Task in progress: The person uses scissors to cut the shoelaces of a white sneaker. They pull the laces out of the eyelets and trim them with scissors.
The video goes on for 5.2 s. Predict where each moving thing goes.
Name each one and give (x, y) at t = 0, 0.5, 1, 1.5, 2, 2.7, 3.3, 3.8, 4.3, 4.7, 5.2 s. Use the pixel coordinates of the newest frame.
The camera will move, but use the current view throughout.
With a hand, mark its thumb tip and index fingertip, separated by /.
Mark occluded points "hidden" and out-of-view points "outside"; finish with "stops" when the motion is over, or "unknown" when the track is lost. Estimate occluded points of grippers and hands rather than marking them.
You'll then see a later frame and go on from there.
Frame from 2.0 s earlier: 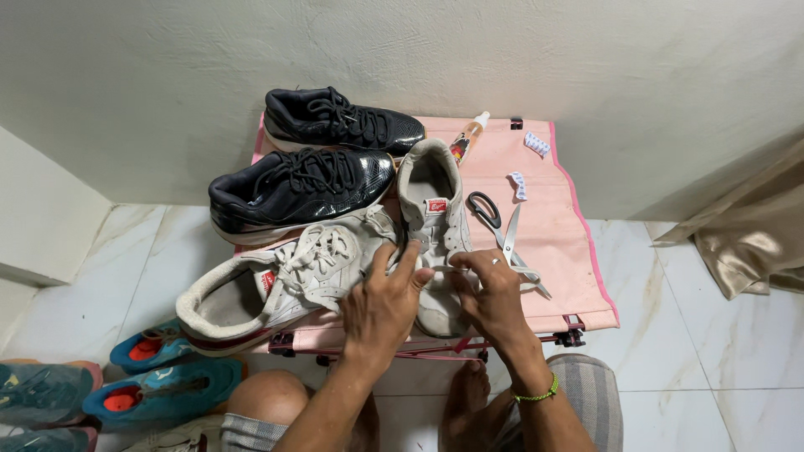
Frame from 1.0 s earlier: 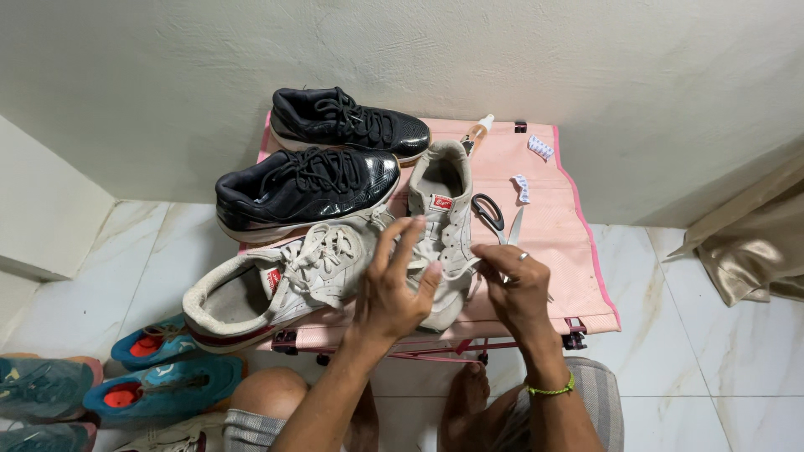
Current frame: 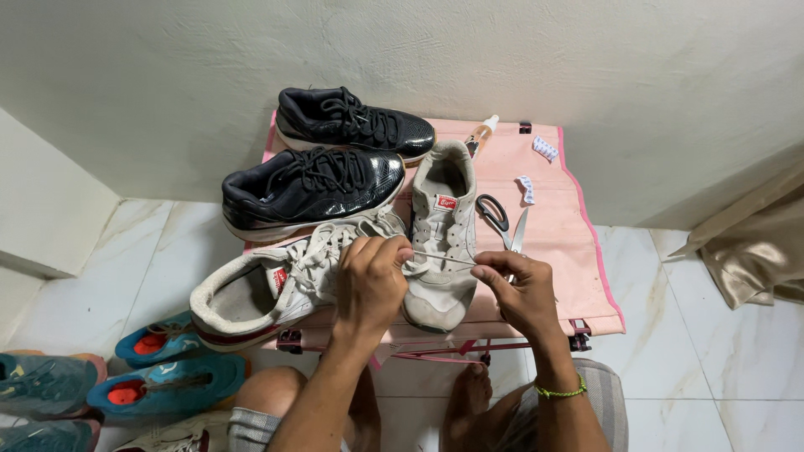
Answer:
white shoelace: (425, 255) (410, 241) (463, 265) (458, 268) (451, 269) (458, 265) (454, 268) stops
left hand: (415, 251)/(407, 251) (361, 225)/(356, 235) (471, 282)/(473, 249) (450, 263)/(447, 262) (447, 262)/(445, 271) (449, 271)/(454, 270) (452, 274)/(456, 269) stops
right hand: (475, 268)/(475, 258) (487, 264)/(485, 249) (464, 272)/(464, 248) (481, 269)/(485, 247) (454, 276)/(454, 268) (468, 273)/(465, 265) (456, 272)/(459, 272) (473, 269)/(470, 260) (463, 275)/(460, 276) (470, 267)/(465, 267) (464, 276)/(457, 275)

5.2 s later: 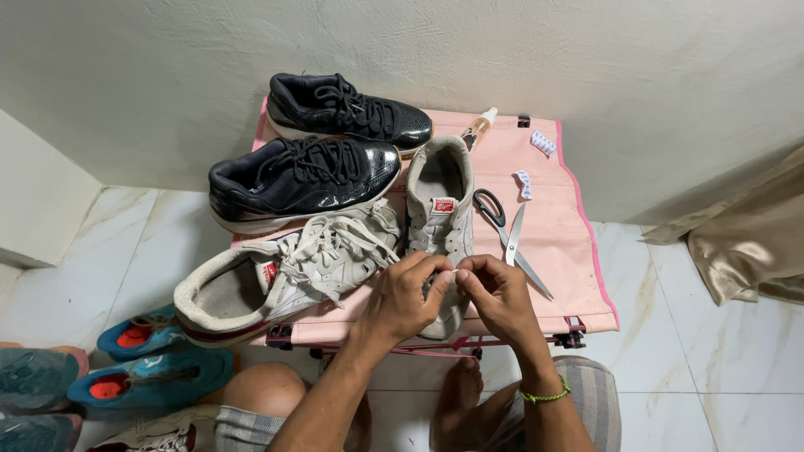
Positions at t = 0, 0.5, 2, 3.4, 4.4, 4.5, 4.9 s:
black-handled scissors: (510, 249) (510, 249) (463, 220) (407, 234) (403, 237) (400, 235) (388, 235)
white shoelace: (454, 270) (457, 275) (421, 247) (449, 268) (459, 277) (457, 275) (454, 270)
left hand: (451, 273)/(454, 268) (456, 278)/(456, 273) (449, 280)/(440, 286) (430, 241)/(444, 244) (451, 262)/(436, 249) (447, 257)/(432, 249) (439, 251)/(428, 245)
right hand: (460, 272)/(454, 271) (462, 273)/(456, 277) (466, 263)/(484, 228) (431, 285)/(465, 229) (452, 275)/(451, 271) (458, 270)/(452, 271) (466, 268)/(453, 264)

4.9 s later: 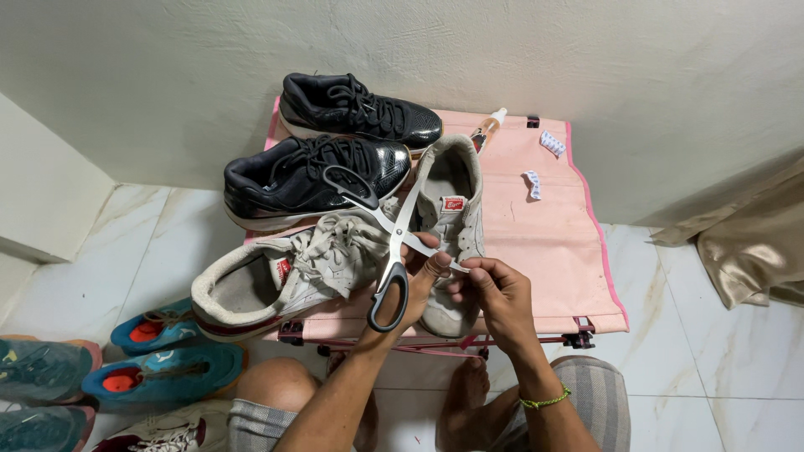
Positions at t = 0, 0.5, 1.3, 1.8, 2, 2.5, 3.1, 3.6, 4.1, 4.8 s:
black-handled scissors: (398, 234) (395, 236) (393, 238) (400, 243) (400, 245) (395, 248) (393, 250) (400, 247) (441, 247) (443, 248)
white shoelace: (462, 269) (462, 269) (461, 267) (460, 269) (462, 268) (463, 265) (461, 266) (461, 262) (481, 267) (478, 270)
left hand: (448, 249)/(437, 243) (448, 251)/(433, 244) (447, 254)/(432, 247) (454, 256)/(436, 245) (455, 258)/(437, 248) (455, 259)/(434, 248) (454, 257)/(430, 249) (456, 252)/(434, 245) (477, 265)/(464, 258) (469, 268)/(460, 258)
right hand: (474, 267)/(461, 263) (472, 271)/(464, 266) (469, 268)/(459, 264) (470, 271)/(462, 264) (472, 267)/(463, 263) (473, 269)/(460, 263) (472, 274)/(465, 263) (460, 268)/(479, 258) (474, 267)/(476, 262) (471, 271)/(490, 259)

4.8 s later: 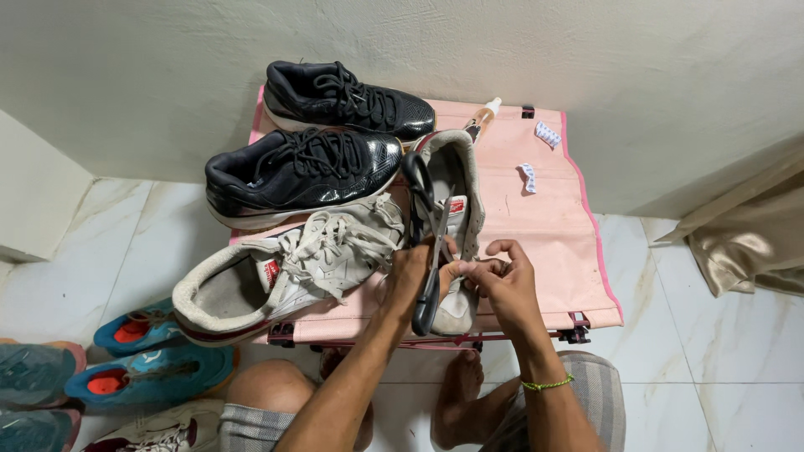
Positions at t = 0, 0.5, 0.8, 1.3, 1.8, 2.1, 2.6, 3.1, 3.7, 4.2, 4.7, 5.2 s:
black-handled scissors: (436, 245) (431, 239) (431, 239) (413, 237) (393, 230) (369, 232) (375, 253) (382, 245) (382, 240) (391, 239) (406, 237) (416, 225)
white shoelace: (472, 266) (464, 263) (462, 263) (457, 264) (463, 264) (448, 254) (450, 256) (453, 259) (454, 258) (452, 257) (452, 261) (463, 265)
left hand: (463, 265)/(454, 255) (457, 264)/(449, 256) (457, 264)/(449, 256) (453, 246)/(440, 244) (441, 239)/(433, 227) (437, 238)/(417, 229) (449, 252)/(447, 245) (442, 249)/(441, 246) (441, 254)/(440, 251) (439, 253)/(440, 251) (445, 257)/(444, 259) (446, 262)/(442, 266)
right hand: (465, 267)/(485, 255) (468, 284)/(452, 263) (466, 279)/(454, 271) (458, 283)/(458, 256) (476, 264)/(471, 265) (456, 265)/(451, 256) (452, 267)/(450, 256) (454, 264)/(463, 248) (459, 266)/(464, 251) (462, 247)/(474, 249) (459, 256)/(472, 248) (461, 260)/(465, 252)

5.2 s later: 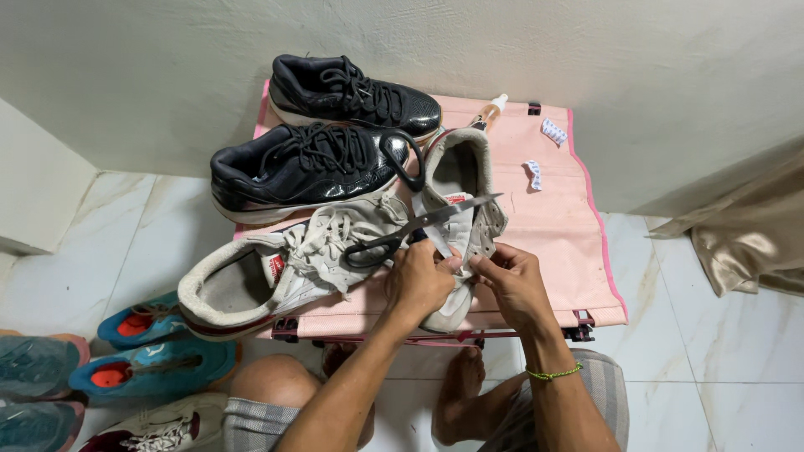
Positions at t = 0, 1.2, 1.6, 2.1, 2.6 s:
black-handled scissors: (421, 222) (427, 230) (435, 225) (451, 231) (432, 225)
left hand: (451, 260)/(446, 264) (459, 264)/(448, 265) (463, 263)/(446, 264) (469, 267)/(451, 252) (459, 260)/(445, 265)
right hand: (465, 258)/(470, 250) (471, 259)/(475, 269) (472, 268)/(476, 275) (466, 273)/(471, 271) (470, 271)/(472, 267)

